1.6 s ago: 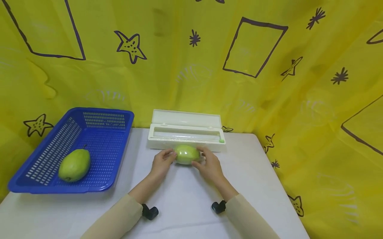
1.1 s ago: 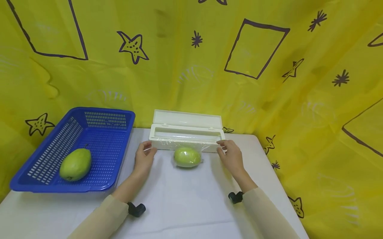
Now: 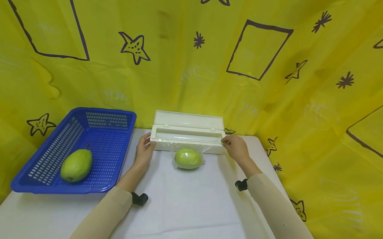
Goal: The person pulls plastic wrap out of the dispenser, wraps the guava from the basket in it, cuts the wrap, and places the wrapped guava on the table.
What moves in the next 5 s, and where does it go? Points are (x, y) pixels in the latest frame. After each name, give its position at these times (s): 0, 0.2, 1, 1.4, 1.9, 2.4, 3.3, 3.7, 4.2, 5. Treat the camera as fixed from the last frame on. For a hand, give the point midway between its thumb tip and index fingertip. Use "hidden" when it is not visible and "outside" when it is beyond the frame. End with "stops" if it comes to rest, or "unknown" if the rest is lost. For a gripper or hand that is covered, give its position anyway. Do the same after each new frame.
small green cutter slider: (222, 142) (222, 142) (221, 142) (221, 142) (209, 141) (203, 140) (157, 139) (153, 138) stops
left hand: (154, 138) (155, 138) (155, 139) (156, 139) (156, 140) (156, 139) (156, 140) (156, 139) (154, 144) (175, 151)
right hand: (226, 143) (225, 143) (224, 143) (223, 143) (212, 143) (206, 142) (160, 139) (158, 137) (200, 139) (203, 152)

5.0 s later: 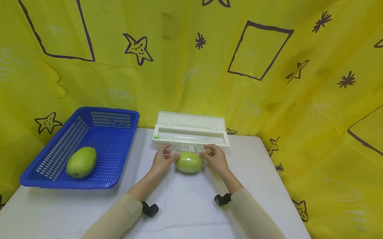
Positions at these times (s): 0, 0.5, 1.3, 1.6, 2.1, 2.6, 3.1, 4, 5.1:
clear plastic wrap sheet: (189, 151) (189, 155) (198, 164) (197, 164) (195, 165) (192, 164) (191, 163) hidden hidden
left hand: (177, 150) (179, 151) (198, 165) (196, 164) (194, 162) (191, 160) (194, 162) (192, 159) (181, 151)
right hand: (204, 151) (208, 154) (209, 159) (208, 168) (200, 174) (202, 169) (198, 169) (195, 166) (195, 167)

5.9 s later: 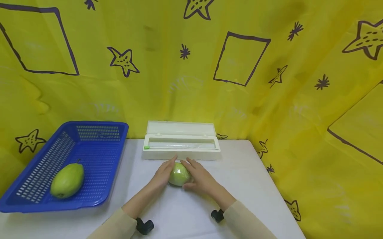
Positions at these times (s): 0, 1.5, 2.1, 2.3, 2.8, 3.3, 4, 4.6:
green guava: (179, 174) (177, 175) (182, 184) (184, 185) (196, 178) (215, 173) (231, 174) (240, 174)
left hand: (177, 159) (170, 156) (178, 180) (182, 178) (191, 167) (208, 167) (226, 169) (237, 174)
right hand: (185, 174) (184, 174) (191, 179) (190, 179) (204, 176) (223, 170) (240, 169) (248, 168)

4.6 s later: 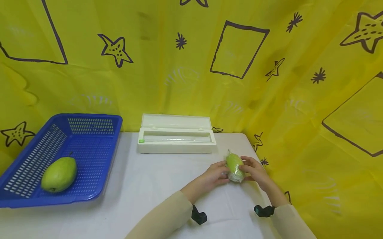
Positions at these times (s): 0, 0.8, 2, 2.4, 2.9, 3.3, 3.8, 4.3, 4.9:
left hand: (232, 167) (230, 168) (157, 135) (156, 139) (155, 136) stops
right hand: (243, 162) (244, 161) (206, 138) (200, 138) (200, 138) (201, 135) (200, 137) (203, 133) (206, 134)

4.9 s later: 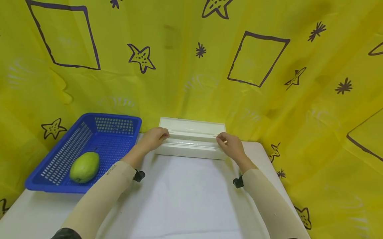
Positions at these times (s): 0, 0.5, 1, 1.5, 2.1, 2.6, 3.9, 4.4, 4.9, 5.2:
clear plastic wrap sheet: (193, 141) (193, 140) (193, 140) (193, 139) (193, 137) (193, 135) (194, 130) (195, 129) stops
left hand: (170, 137) (170, 135) (170, 134) (169, 133) (169, 130) (169, 127) (168, 117) (167, 116) stops
right hand: (220, 139) (220, 137) (222, 138) (221, 140) (224, 137) (225, 132) (229, 122) (232, 120) (234, 117) (236, 116)

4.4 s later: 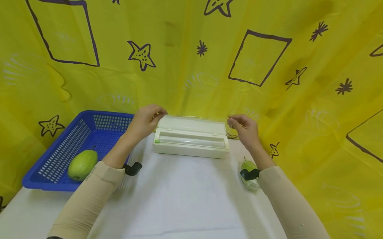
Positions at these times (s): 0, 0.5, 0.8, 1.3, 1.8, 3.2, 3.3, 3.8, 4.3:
clear plastic wrap sheet: (195, 128) (196, 126) (197, 126) (197, 124) (197, 123) (200, 163) (198, 166) (196, 172) (203, 144)
left hand: (168, 114) (168, 112) (167, 111) (166, 110) (166, 108) (176, 193) (173, 194) (164, 199) (168, 146)
right hand: (233, 119) (235, 117) (237, 115) (240, 112) (241, 111) (252, 169) (250, 174) (241, 192) (251, 146)

